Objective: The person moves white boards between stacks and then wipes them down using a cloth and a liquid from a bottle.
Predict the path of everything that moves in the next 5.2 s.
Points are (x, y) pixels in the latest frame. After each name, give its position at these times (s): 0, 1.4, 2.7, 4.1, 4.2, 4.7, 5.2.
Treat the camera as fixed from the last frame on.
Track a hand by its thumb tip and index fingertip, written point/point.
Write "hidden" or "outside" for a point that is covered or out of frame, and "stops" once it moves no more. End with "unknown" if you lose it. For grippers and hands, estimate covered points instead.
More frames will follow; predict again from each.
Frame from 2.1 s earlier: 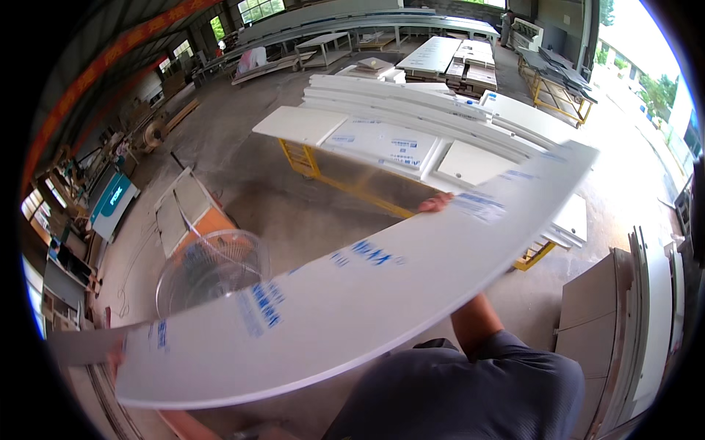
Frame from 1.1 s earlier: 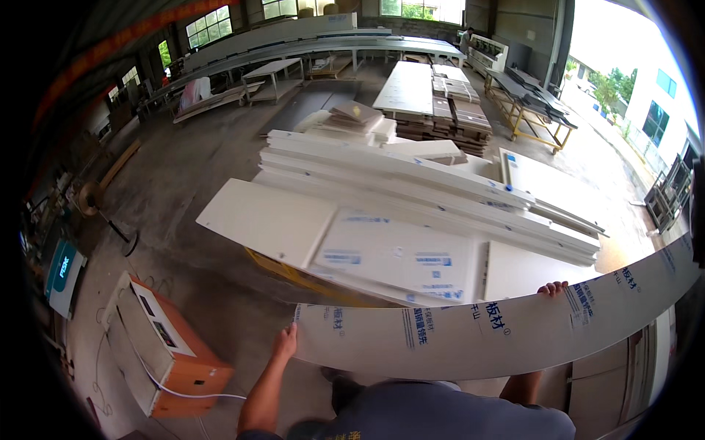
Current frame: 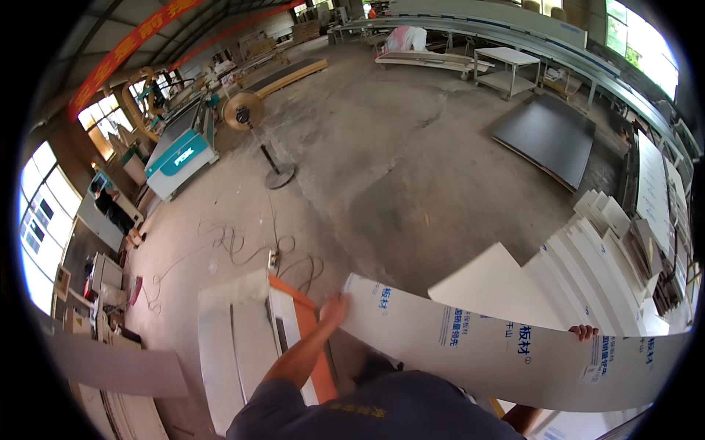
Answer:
long narrow white board with blue print: (518, 360) (553, 127) (647, 168) (672, 221) (672, 222) (663, 237) (660, 240)
wide white board with blue print: (653, 192) (653, 192) (653, 192) (653, 192) (653, 192) (653, 192) (656, 178)
left hand: (347, 296)/(340, 296) (451, 96)/(448, 105) (645, 127)/(642, 131) (667, 204)/(665, 205) (667, 203)/(665, 205) (649, 186)/(645, 189) (642, 175)/(639, 177)
right hand: (597, 342)/(596, 332) (564, 144)/(568, 145) unknown

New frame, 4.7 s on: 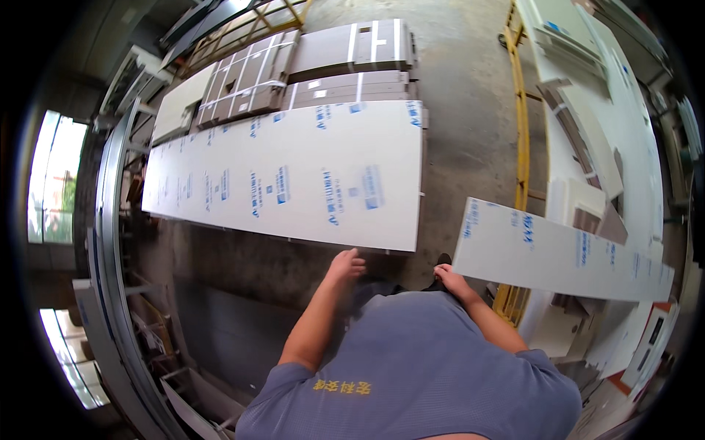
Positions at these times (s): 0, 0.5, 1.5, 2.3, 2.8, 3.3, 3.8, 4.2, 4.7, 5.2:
long narrow white board with blue print: (578, 261) (544, 238) hidden hidden hidden hidden hidden hidden hidden hidden
wide white board with blue print: (259, 170) (240, 177) (242, 166) (247, 165) (231, 165) (264, 142) (264, 142) (264, 142) (264, 142) (173, 166)
left hand: (356, 250)/(360, 255) (269, 226)/(278, 232) (261, 210)/(269, 206) (290, 228)/(297, 243) (282, 265)/(287, 275) (268, 328)/(272, 333) (198, 289)/(201, 291) (163, 257)/(166, 260) (145, 210)/(147, 212) (147, 192)/(151, 196)
right hand: (437, 271)/(437, 274) (434, 213)/(431, 219) (444, 191)/(441, 192) (446, 182)/(445, 190) (416, 180)/(420, 178) (286, 239)/(288, 230) (221, 236)/(227, 225) (204, 214)/(210, 216) (202, 201)/(205, 203) (190, 206)/(196, 209)

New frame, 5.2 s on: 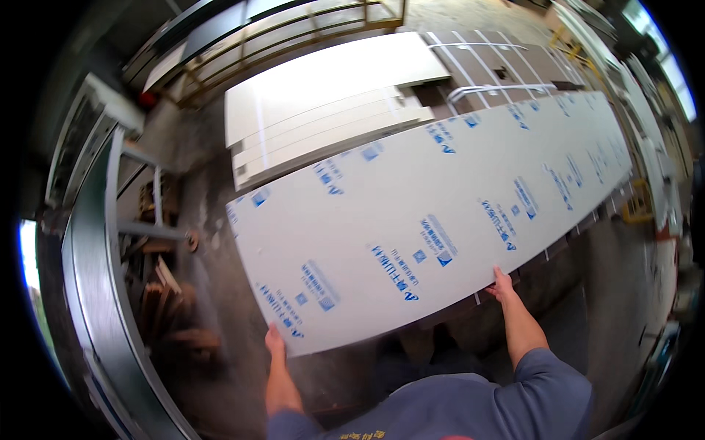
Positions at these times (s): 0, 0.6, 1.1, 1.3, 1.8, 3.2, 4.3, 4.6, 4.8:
wide white board with blue print: (474, 198) (456, 189) (421, 188) (434, 182) (480, 176) stops
wide white board with blue print: (425, 285) (425, 285) (425, 285) (422, 290) (456, 274) (471, 279) (484, 281) (462, 285) (439, 288)
left hand: (271, 322)/(280, 327) (229, 258)/(229, 268) (279, 322)/(277, 327) (299, 327)/(295, 325) (280, 332)/(286, 336) (273, 338)/(274, 349) (286, 336)/(287, 338) (286, 342)/(280, 345) (293, 339)/(288, 338)
right hand: (495, 266)/(493, 269) (466, 244)/(464, 242) (454, 237)/(450, 238) (462, 247)/(461, 245) (520, 265)/(515, 268) (523, 278)/(527, 281) (542, 274)/(538, 282) (542, 273)/(533, 285) (547, 270)/(538, 274)

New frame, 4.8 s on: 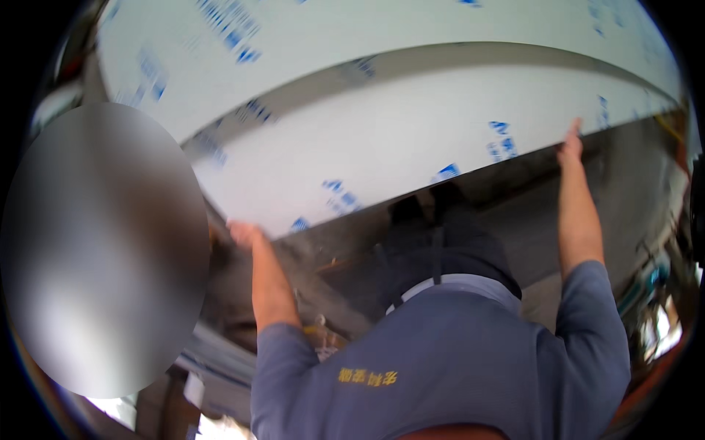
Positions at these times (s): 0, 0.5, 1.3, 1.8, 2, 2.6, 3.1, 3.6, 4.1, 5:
wide white board with blue print: (342, 22) (342, 22) (342, 22) (342, 22) (342, 22) hidden outside (591, 7) (581, 10) (593, 37)
wide white board with blue print: (419, 115) (405, 120) (393, 45) stops
left hand: (239, 222)/(235, 222) (239, 240)/(240, 241) (356, 209)/(360, 195) (534, 153)/(534, 166) (577, 85)/(572, 93) (594, 47)/(587, 43) (611, 48)/(604, 52) (603, 82)/(594, 96) (623, 103)/(615, 111) (617, 123)/(610, 126)
right hand: (577, 118)/(564, 118) (576, 107)/(562, 110) (572, 248)/(570, 257) (594, 208)/(588, 210) (627, 194)/(621, 194) (669, 95)/(670, 96) unknown

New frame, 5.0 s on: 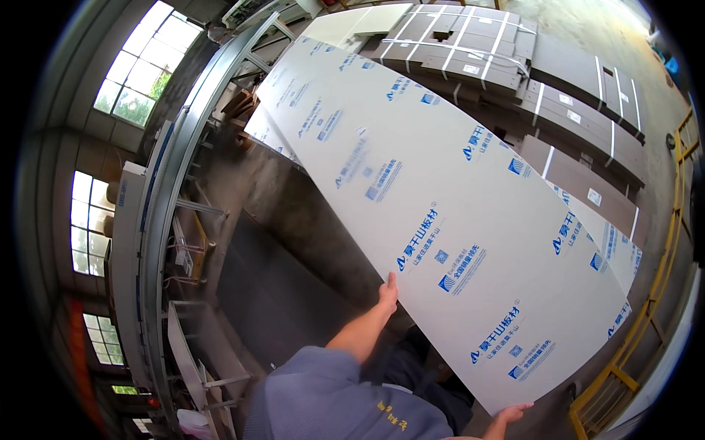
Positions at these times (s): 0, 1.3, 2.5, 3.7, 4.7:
long narrow white board with blue print: hidden hidden (648, 348) (481, 141) (469, 130)
wide white board with blue print: (413, 176) (403, 223) (403, 223) (403, 223) (409, 232)
left hand: (392, 271)/(398, 285) (448, 346)/(439, 352) (665, 353)/(668, 317) (379, 98)/(380, 100) (330, 238)/(346, 243)

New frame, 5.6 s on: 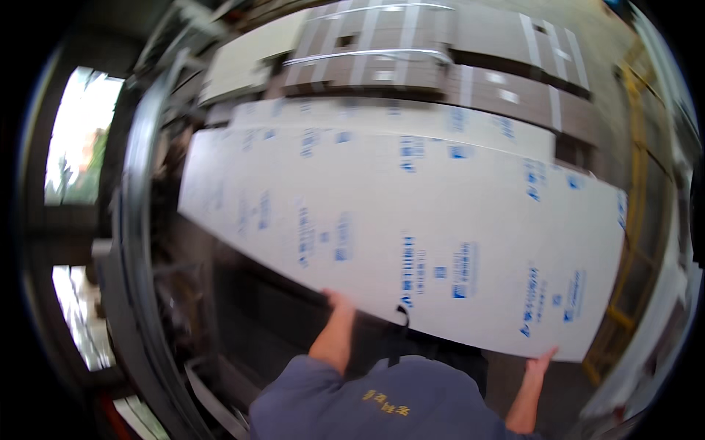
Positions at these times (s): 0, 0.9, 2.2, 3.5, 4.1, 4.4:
wide white board with blue print: (369, 214) (326, 201) (328, 206) (398, 195) (483, 180) (483, 180)
left hand: (325, 285)/(340, 285) (268, 260)/(277, 265) (240, 248)/(250, 246) (392, 345)/(404, 323) (533, 416)/(539, 408) outside
right hand: (558, 345)/(546, 333) (454, 315)/(446, 316) (463, 317)/(459, 312) (409, 335)/(417, 332) outside outside

